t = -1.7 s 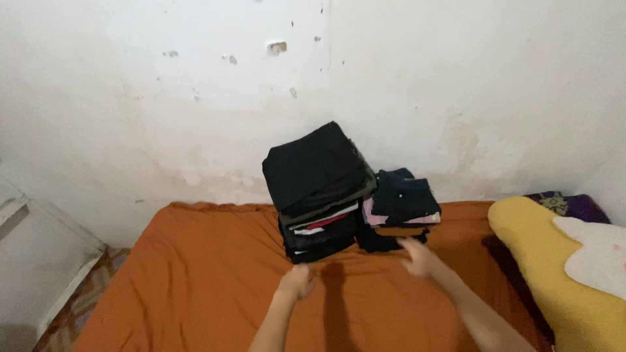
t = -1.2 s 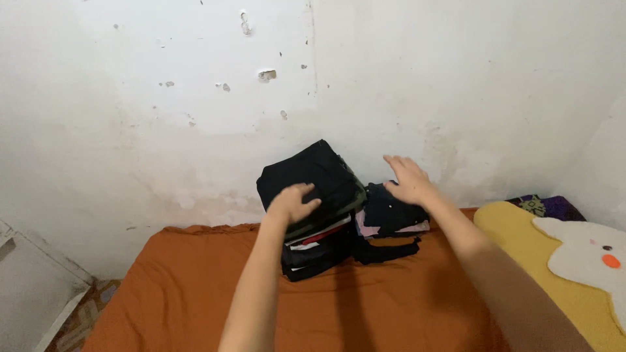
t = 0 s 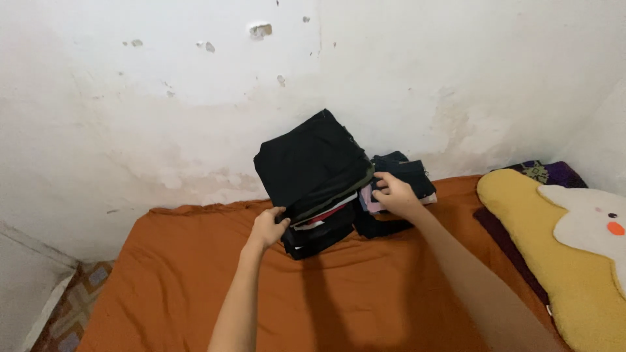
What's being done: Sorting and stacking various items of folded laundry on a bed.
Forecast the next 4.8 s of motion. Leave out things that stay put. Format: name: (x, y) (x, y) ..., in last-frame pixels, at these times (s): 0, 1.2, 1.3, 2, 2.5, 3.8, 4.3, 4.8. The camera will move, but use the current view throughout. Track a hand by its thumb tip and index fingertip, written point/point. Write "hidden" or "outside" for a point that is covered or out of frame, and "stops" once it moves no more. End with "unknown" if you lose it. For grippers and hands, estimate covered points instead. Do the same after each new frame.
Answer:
folded plain black shorts: (311, 158) (306, 150) (307, 147) (299, 152) (243, 153) (208, 313) (198, 328) (198, 328)
left hand: (287, 220)/(283, 207) (288, 184)/(291, 185) (285, 171)/(286, 172) (300, 191)/(316, 196) (207, 177)/(212, 179) outside outside (253, 249)/(250, 247)
right hand: (373, 192)/(376, 172) (343, 161)/(344, 163) (348, 157)/(346, 161) (336, 137)/(334, 144) (295, 117)/(293, 122) (261, 331)/(274, 336) (287, 311)/(286, 313) (300, 231)/(296, 228)

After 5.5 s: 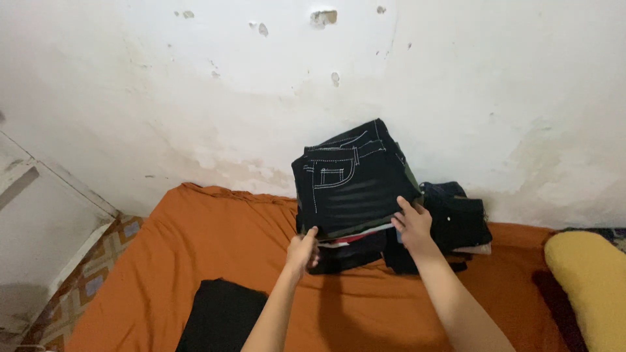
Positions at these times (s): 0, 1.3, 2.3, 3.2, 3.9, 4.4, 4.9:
folded black jeans with white stitching: (354, 181) (346, 177) (353, 341) stops
folded orange shorts: hidden hidden (355, 165) (355, 165) (351, 182) (361, 177) (335, 179)
left hand: (314, 227)/(313, 242) (285, 185)/(295, 183) (314, 322)/(312, 322) (316, 275)/(318, 272) (345, 210)/(357, 219) (335, 184)/(350, 186) (296, 192)/(306, 188)
right hand: (398, 197)/(412, 201) (407, 184)/(404, 179) (386, 336)/(394, 322) (371, 268)/(366, 261) (384, 187)/(384, 187) (393, 182)/(382, 169) (363, 179)/(351, 173)

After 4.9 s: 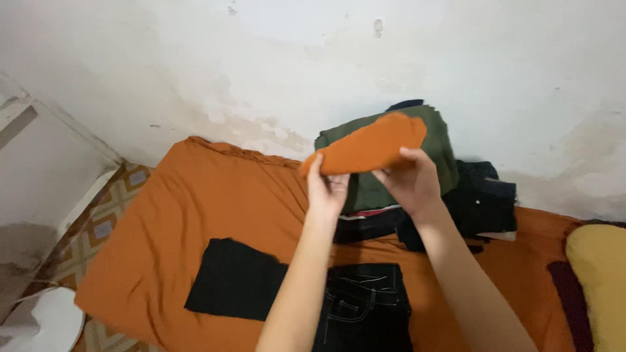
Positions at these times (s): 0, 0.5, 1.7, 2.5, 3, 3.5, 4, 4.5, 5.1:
folded orange shorts: (366, 145) (248, 244) (226, 272) stops
folded olive green pants: (391, 176) (391, 176) (391, 176) (384, 156) (387, 153) (391, 156) (400, 171) (405, 283) (362, 328)
left hand: (320, 155)/(330, 151) (215, 240)/(227, 233) (258, 240)/(269, 238) (332, 198)/(332, 205) (341, 187)/(343, 186) (333, 196)/(339, 202) (283, 197)/(291, 205) (328, 258)/(300, 182) (316, 311)/(307, 298)
right hand: (403, 149)/(390, 140) (287, 243)/(288, 239) (317, 246)/(315, 242) (373, 168)/(375, 182) (387, 176)/(399, 197) (384, 167)/(394, 176) (420, 144)/(437, 138) (396, 259)/(395, 237) (355, 290)/(346, 275)

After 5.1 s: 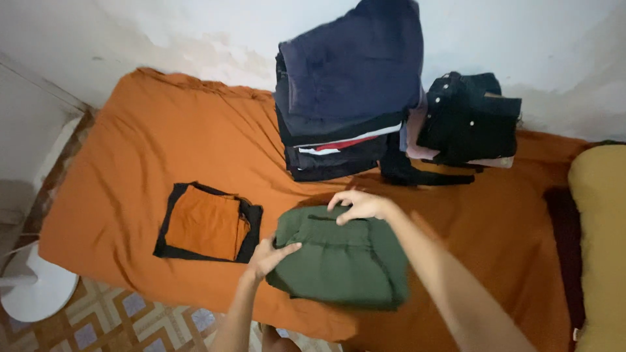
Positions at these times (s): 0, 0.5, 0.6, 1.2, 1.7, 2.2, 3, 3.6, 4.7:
folded olive green pants: (340, 259) (336, 243) (336, 243) (335, 245) (337, 242) (336, 233) stops
folded navy blue shorts: (352, 64) (352, 64) (352, 64) (352, 64) (352, 64) (352, 64) (352, 64) (352, 64) (193, 49)
left hand: (301, 248)/(294, 238) (309, 241)/(293, 228) (317, 245)/(297, 229) (315, 247)/(301, 237) (316, 240)/(295, 221) (319, 236)/(311, 213) (312, 185)/(302, 166) (297, 144)/(297, 141) (155, 126)/(219, 109)
right hand: (339, 225)/(330, 213) (371, 245)/(378, 240) (354, 251)/(372, 238) (354, 238)/(388, 227) (376, 230)/(391, 221) (343, 255)/(350, 231) (333, 139)/(337, 125) (314, 107)/(317, 87) outside

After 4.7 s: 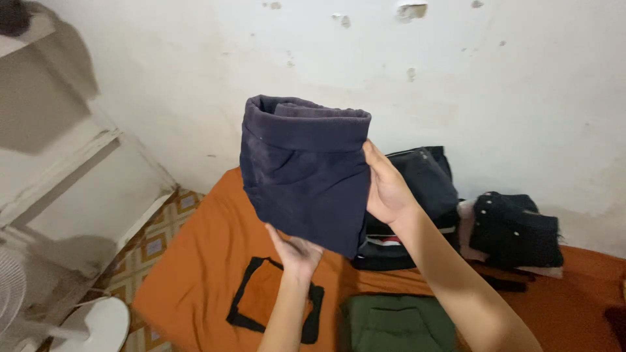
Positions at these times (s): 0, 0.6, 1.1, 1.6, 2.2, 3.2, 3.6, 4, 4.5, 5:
folded navy blue shorts: (306, 174) (264, 224) (247, 265) (246, 287) (262, 294) (257, 300) stops
folded slate gray shorts: (425, 186) (425, 186) (425, 186) (425, 186) (425, 186) (425, 186) (425, 186) (425, 186) (425, 186) (391, 196)
left hand: (265, 221)/(306, 212) (240, 258)/(278, 252) (189, 296)/(223, 268) (213, 289)/(232, 276) (220, 307)/(221, 303) (259, 316)/(257, 288) (260, 310)/(259, 285) (289, 288)/(285, 271) (361, 228)/(354, 231) (368, 216)/(347, 222)
right hand: (369, 143)/(343, 135) (283, 201)/(266, 199) (288, 223)/(273, 228) (281, 290)/(268, 306) (287, 309)/(294, 310) (258, 332)/(266, 310) (272, 323)/(273, 298) (329, 268)/(328, 257) (428, 202)/(446, 195) (424, 199)/(437, 201)

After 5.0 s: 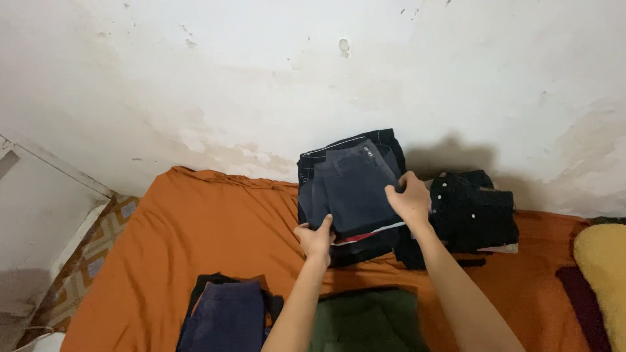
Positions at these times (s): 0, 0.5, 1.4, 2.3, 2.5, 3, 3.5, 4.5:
folded slate gray shorts: (354, 188) (360, 198) (357, 198) (260, 277) (228, 302) (213, 314) (193, 305) (205, 308)
left hand: (330, 215)/(309, 223) (326, 218)/(311, 208) (302, 214)/(317, 214) (223, 281)/(237, 274) (195, 304)/(210, 297) (184, 314)/(185, 307) (180, 296)/(177, 290) (213, 302)/(213, 281)
right hand: (388, 188)/(402, 187) (396, 202)/(396, 193) (389, 197)/(384, 171) (300, 245)/(300, 248) (268, 272)/(272, 272) (252, 302)/(263, 305) (218, 325)/(226, 299) (254, 301)/(257, 291)

